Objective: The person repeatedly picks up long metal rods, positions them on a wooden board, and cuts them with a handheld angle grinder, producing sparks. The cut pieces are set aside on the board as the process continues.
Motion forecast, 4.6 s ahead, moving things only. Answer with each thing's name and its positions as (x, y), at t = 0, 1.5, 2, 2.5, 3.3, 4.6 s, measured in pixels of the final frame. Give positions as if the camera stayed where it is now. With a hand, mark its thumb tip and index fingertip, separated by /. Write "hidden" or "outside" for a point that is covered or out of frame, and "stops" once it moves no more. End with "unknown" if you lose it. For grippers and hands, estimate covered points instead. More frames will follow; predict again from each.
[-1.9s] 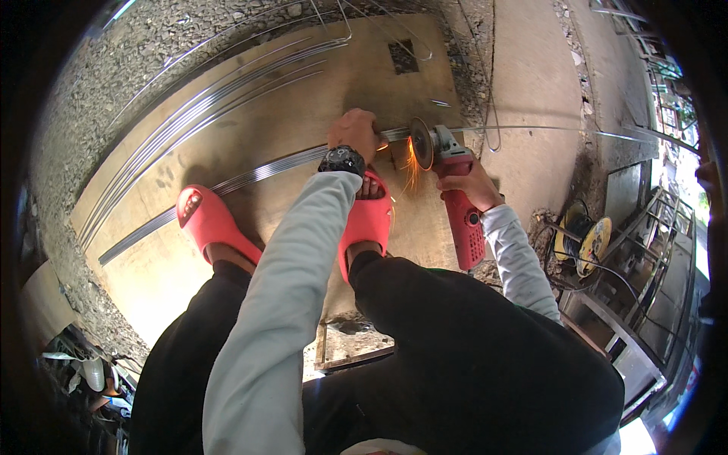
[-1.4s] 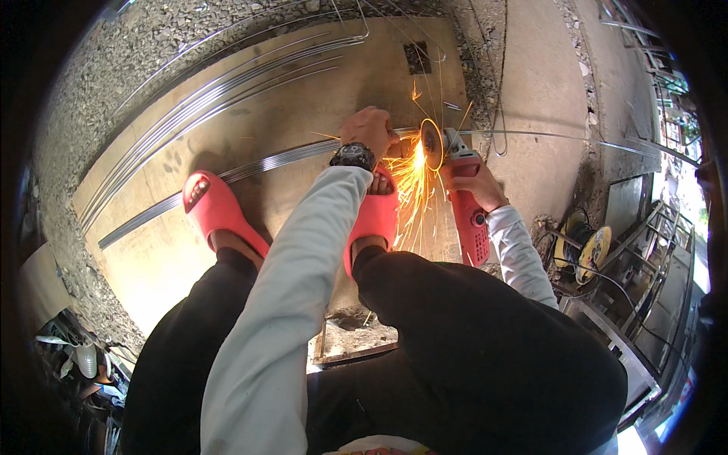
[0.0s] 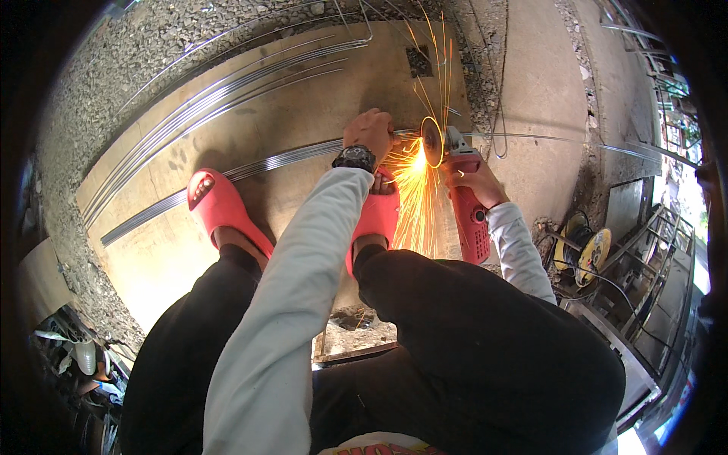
red angle grinder: (464, 191) (542, 167) (532, 186) (532, 226) (525, 225) (520, 235)
bundle of short metal rods: (262, 166) (262, 166) (262, 166) (275, 157) (250, 149) (243, 120)
bunch of long metal rods: (552, 138) (552, 138) (552, 138) (552, 138) (552, 138) (535, 142)
left hand: (396, 141)/(387, 131) (500, 251)/(508, 182) (460, 210)/(448, 167) (294, 157)/(286, 133) (275, 144)/(257, 109) (266, 127)/(233, 103)
right hand: (449, 180)/(448, 161) (544, 159)/(520, 141) (514, 191)/(519, 187) (514, 226)/(532, 226) (511, 224)/(533, 231) (509, 149)/(508, 146)

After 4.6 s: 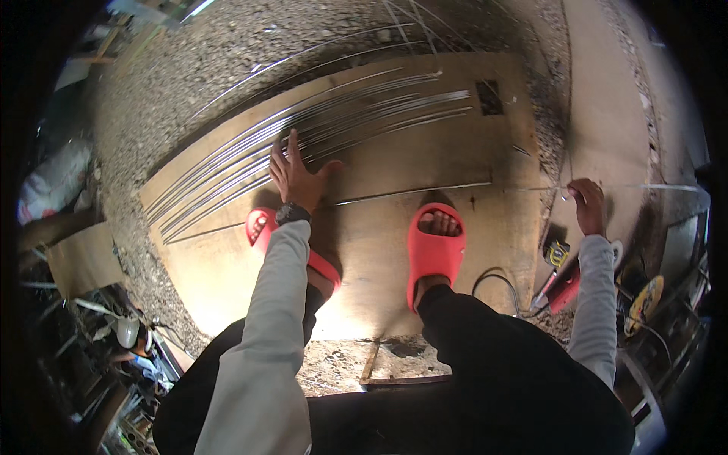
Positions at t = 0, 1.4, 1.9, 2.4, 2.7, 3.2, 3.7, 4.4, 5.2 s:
bundle of short metal rods: (313, 146) (285, 131) stops
bunch of long metal rods: (597, 187) (434, 185) (393, 177) (385, 180) (385, 185) (382, 185) (379, 183) (422, 172) (442, 174)
single short metal rod: (341, 202) (341, 202) (341, 202) (322, 193) (322, 193) (321, 193) (315, 193) (320, 196) (336, 195)
left hand: (336, 157)/(302, 131) (259, 198)/(259, 195) (241, 208)/(222, 205) (241, 210)/(215, 213) (234, 212)/(211, 218) (227, 216)/(205, 222) (228, 217)/(206, 221) (228, 221)/(216, 218) (247, 171)/(239, 167)
right hand: (573, 190)/(571, 186) (570, 179)/(573, 179) (508, 158)/(506, 154) (493, 168)/(491, 162) (483, 167)/(484, 161) (461, 172)/(460, 168) (460, 171)/(459, 166) (460, 183)/(456, 170) (456, 185)/(450, 173)

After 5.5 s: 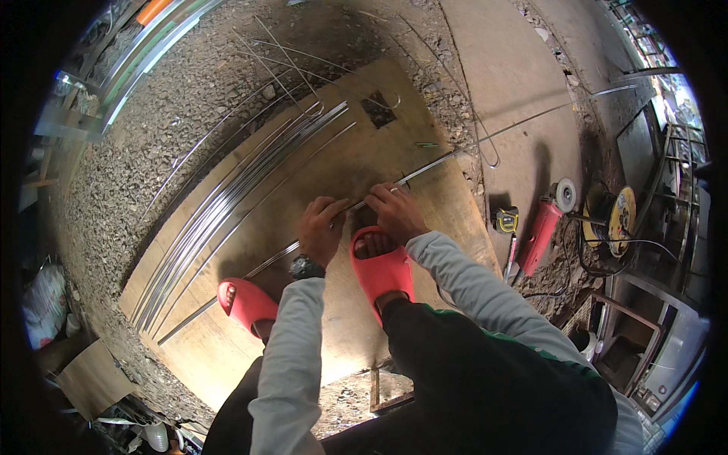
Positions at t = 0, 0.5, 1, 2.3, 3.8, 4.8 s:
red angle grinder: (544, 225) (544, 225) (544, 225) (485, 220) (449, 229) (446, 231)
bunch of long metal rods: (366, 201) (336, 218) (347, 214) (375, 195) (348, 209) (352, 212)
left hand: (343, 214)/(344, 205) (382, 202)/(378, 196) (449, 222)/(440, 203) (382, 193)/(377, 185) (380, 188)/(367, 177) (378, 192)/(372, 185)
right hand: (378, 209)/(368, 200) (425, 211)/(424, 196) (524, 222)/(517, 210) (479, 207)/(481, 184) (446, 219)/(445, 194) (441, 212)/(440, 189)

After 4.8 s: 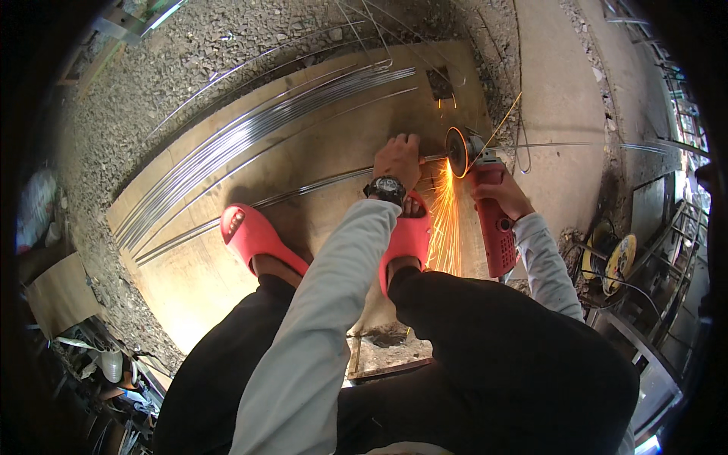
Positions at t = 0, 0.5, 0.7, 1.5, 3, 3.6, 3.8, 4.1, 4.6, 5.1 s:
red angle grinder: (489, 205) (490, 198) (488, 206) (548, 200) (556, 219) (569, 214) stops
bunch of long metal rods: (398, 163) (556, 139) (556, 139) (556, 139) (556, 139) (532, 145) (474, 151) (409, 152) (426, 117) (345, 172)
single short metal rod: (290, 195) (287, 188) (285, 191) (310, 182) (297, 185) (287, 182) stops
left hand: (419, 154)/(414, 146) (418, 152)/(414, 138) (417, 152)/(413, 138) (529, 261)/(534, 215) (354, 170)/(350, 166) (397, 167)/(395, 151) (452, 170)/(457, 144) (323, 158)/(326, 154) (261, 186)/(254, 182) (296, 194)/(283, 184)
right hand: (474, 191)/(476, 170) (473, 185)/(477, 167) (474, 193)/(477, 174) (569, 183)/(543, 160) (543, 216)/(567, 220) (518, 154)/(514, 150) (478, 160)/(472, 153) (518, 161)/(518, 158) (469, 150)/(465, 143) (481, 159)/(475, 153)

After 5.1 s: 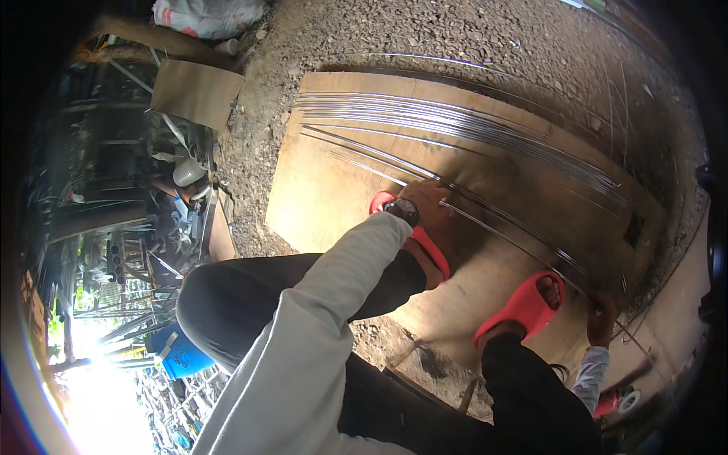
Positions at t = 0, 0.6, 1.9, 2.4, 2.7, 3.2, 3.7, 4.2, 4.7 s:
bunch of long metal rods: (512, 241) (515, 226) (507, 234) (508, 230) (517, 234) (556, 264) (560, 257) (558, 254) (545, 248)
left hand: (449, 214)/(445, 196) (472, 201)/(473, 191) (477, 232)/(451, 196) (459, 202)/(437, 197) (461, 198)/(461, 200) (448, 197)/(446, 195) (449, 188)/(448, 191) (450, 191)/(432, 193) (449, 197)/(428, 189)
right hand: (592, 302)/(592, 293) (561, 271)/(561, 262) (550, 260)/(550, 255) (548, 259)/(548, 255) (549, 259)/(550, 256) (598, 300)/(601, 292) (611, 303)/(613, 300) stops

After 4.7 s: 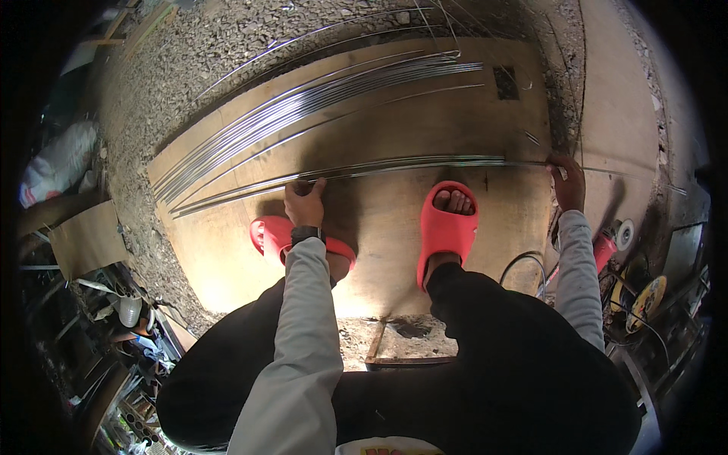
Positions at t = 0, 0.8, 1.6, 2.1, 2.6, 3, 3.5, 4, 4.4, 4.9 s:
bunch of long metal rods: (438, 163) (400, 162) (443, 163) (449, 159) (414, 166) (435, 159) (448, 157) (450, 157) (451, 157) (457, 157)
left hand: (321, 179)/(301, 184) (327, 171)/(279, 179) (326, 184)/(288, 180) (340, 173)/(300, 171) (330, 180)/(289, 178) (305, 188)/(270, 187) stops
right hand: (547, 165)/(550, 157) (544, 154)/(547, 141) (584, 163)/(583, 156) (591, 163)/(589, 159) (578, 166)/(579, 164) (530, 170)/(532, 159) (481, 183)/(479, 158) (472, 191)/(469, 155) (473, 191)/(473, 158) (472, 190)/(478, 157)

